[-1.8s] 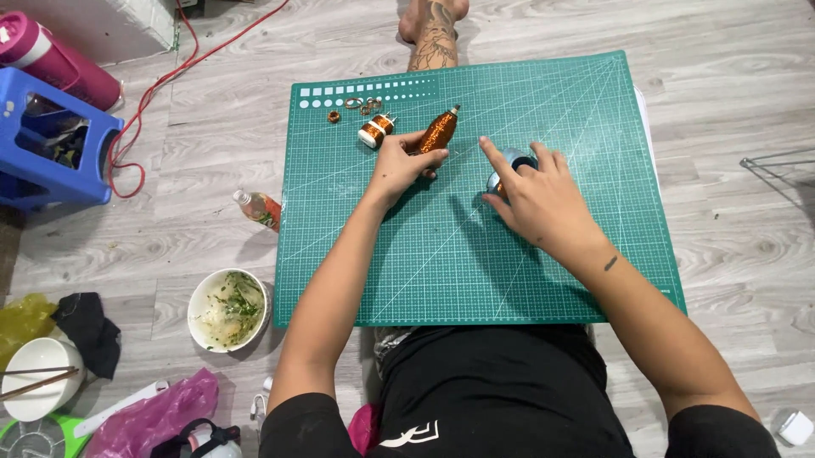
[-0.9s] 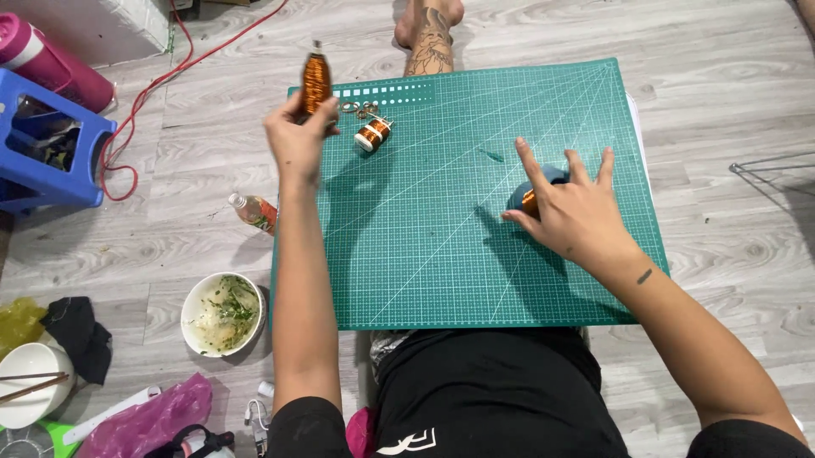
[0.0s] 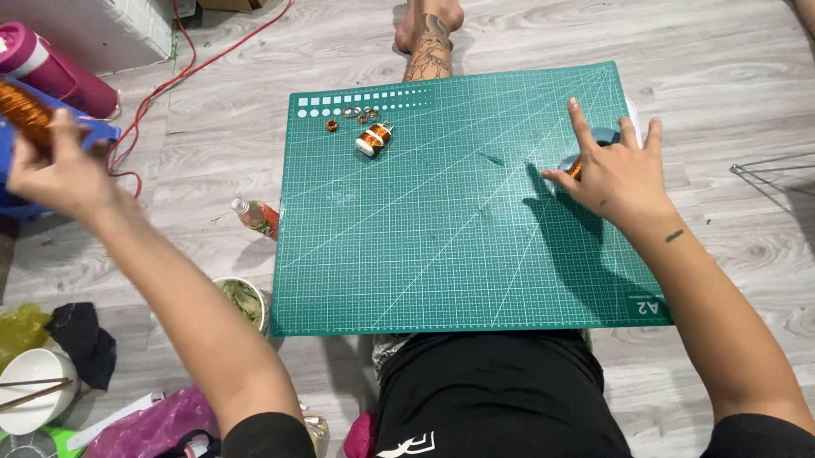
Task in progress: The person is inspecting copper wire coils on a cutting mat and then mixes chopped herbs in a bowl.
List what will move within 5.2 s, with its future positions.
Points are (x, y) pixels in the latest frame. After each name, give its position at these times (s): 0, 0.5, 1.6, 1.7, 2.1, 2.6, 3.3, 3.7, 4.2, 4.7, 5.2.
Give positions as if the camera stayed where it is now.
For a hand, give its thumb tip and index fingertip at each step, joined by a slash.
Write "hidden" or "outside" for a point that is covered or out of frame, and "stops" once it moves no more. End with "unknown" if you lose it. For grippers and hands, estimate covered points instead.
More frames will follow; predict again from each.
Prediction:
tapered copper wire coil on a spindle: (28, 114) (158, 108) (465, 165) (475, 176) (484, 176) (459, 161) (454, 157) (488, 193) (454, 158) (478, 178) (459, 155)
blue plastic spool of copper wire: (586, 159) hidden (594, 144) (594, 144) (594, 144) (594, 144) (594, 144) (594, 144) (588, 143) (584, 138) (589, 161)
left hand: (59, 111)/(46, 108) (196, 120)/(174, 97) (458, 184)/(464, 147) (461, 193)/(474, 155) (472, 187)/(481, 154) (447, 172)/(458, 146) (445, 172)/(449, 143) (470, 198)/(484, 168) (443, 175)/(455, 138) (478, 189)/(492, 150) (449, 171)/(457, 136)
right hand: (542, 170)/(575, 98) (536, 142)/(567, 75) (484, 165)/(476, 164) (492, 155)/(485, 157) (501, 157)/(492, 155) (490, 162)/(482, 163) (483, 187)/(482, 190) (507, 145)/(497, 148) (487, 170)/(486, 170) (506, 148)/(509, 152) (490, 162)/(495, 167)

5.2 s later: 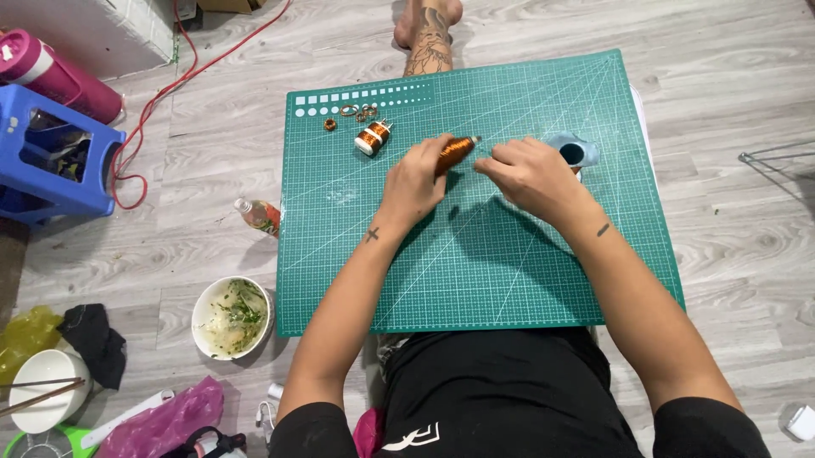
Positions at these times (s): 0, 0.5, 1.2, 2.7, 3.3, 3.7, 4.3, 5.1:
tapered copper wire coil on a spindle: (452, 154) (485, 193) (431, 138) (336, 112) (300, 106) (291, 107) (295, 112) (197, 90)
blue plastic spool of copper wire: (568, 160) (568, 160) (568, 160) (562, 154) (557, 153) (572, 141) (548, 141) (553, 157)
left hand: (443, 170)/(450, 136) (473, 196)/(493, 168) (451, 158)/(433, 117) (358, 117)/(325, 100) (322, 107)/(288, 97) (315, 107)/(279, 98) (315, 111)/(282, 103) (219, 90)/(200, 85)
right hand: (482, 160)/(488, 166) (502, 144)/(499, 144) (501, 149)/(498, 149) (513, 161)/(539, 111) (518, 166)/(548, 107) (533, 157)/(550, 160) (518, 158)/(534, 168) (512, 159)/(540, 101)

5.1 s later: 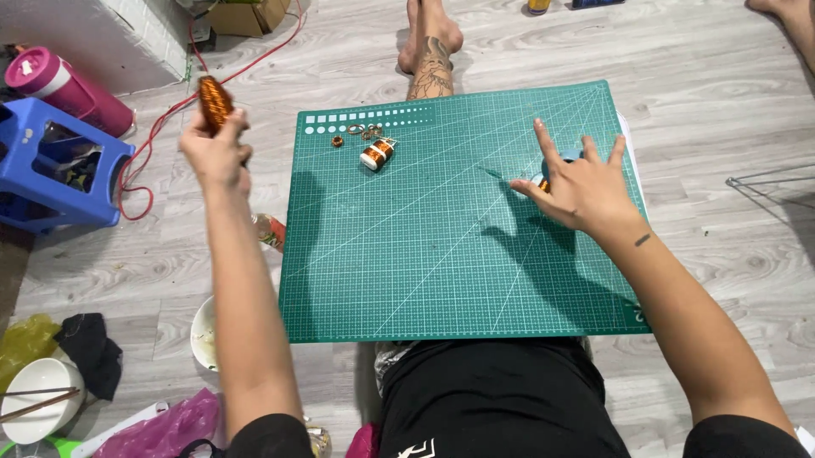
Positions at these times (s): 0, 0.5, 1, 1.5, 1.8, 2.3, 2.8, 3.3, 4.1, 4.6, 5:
tapered copper wire coil on a spindle: (216, 106) (48, 118) (286, 120) (442, 146) (449, 167) (458, 178) (466, 200) (456, 202) (451, 190) (463, 205) (444, 178)
blue plastic spool of copper wire: (551, 177) (572, 167) (586, 168) (586, 168) (586, 168) (586, 168) (586, 168) (586, 168) (586, 168) (578, 181) (542, 193)
left hand: (237, 106)/(220, 101) (82, 116)/(66, 106) (317, 145)/(295, 97) (456, 167)/(443, 125) (448, 187)/(451, 147) (452, 193)/(463, 154) (459, 211)/(474, 178) (446, 213)/(464, 184) (449, 209)/(462, 172) (458, 218)/(477, 185) (441, 197)/(447, 162)
right hand: (513, 178)/(539, 124) (530, 172)/(563, 112) (499, 163)/(523, 105) (475, 175)/(463, 168) (483, 176)/(473, 173) (486, 191)/(478, 185) (493, 169)/(483, 169) (491, 164)/(480, 165) (482, 200)/(471, 194) (490, 178)/(485, 177) (476, 198)/(474, 198)

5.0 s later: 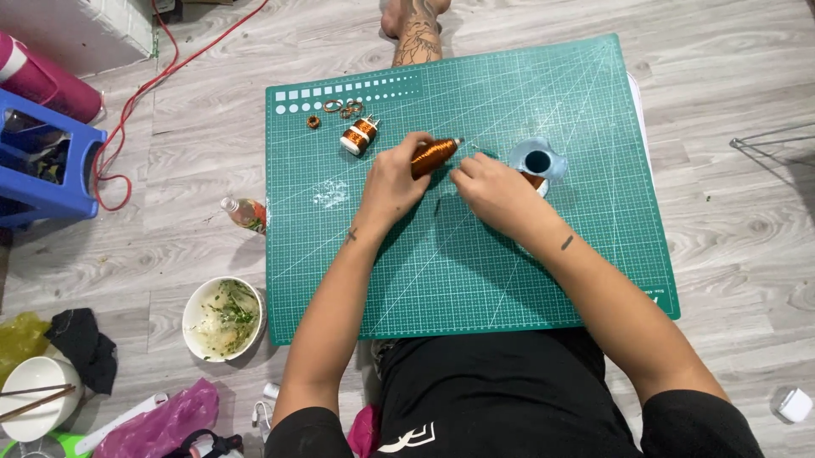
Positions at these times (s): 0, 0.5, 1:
tapered copper wire coil on a spindle: (430, 156) (442, 192) (444, 186)
left hand: (428, 176)/(433, 138) (428, 211)/(453, 174) (454, 210)/(465, 168)
right hand: (465, 176)/(463, 177) (467, 176)/(464, 172) (479, 172)/(461, 147)

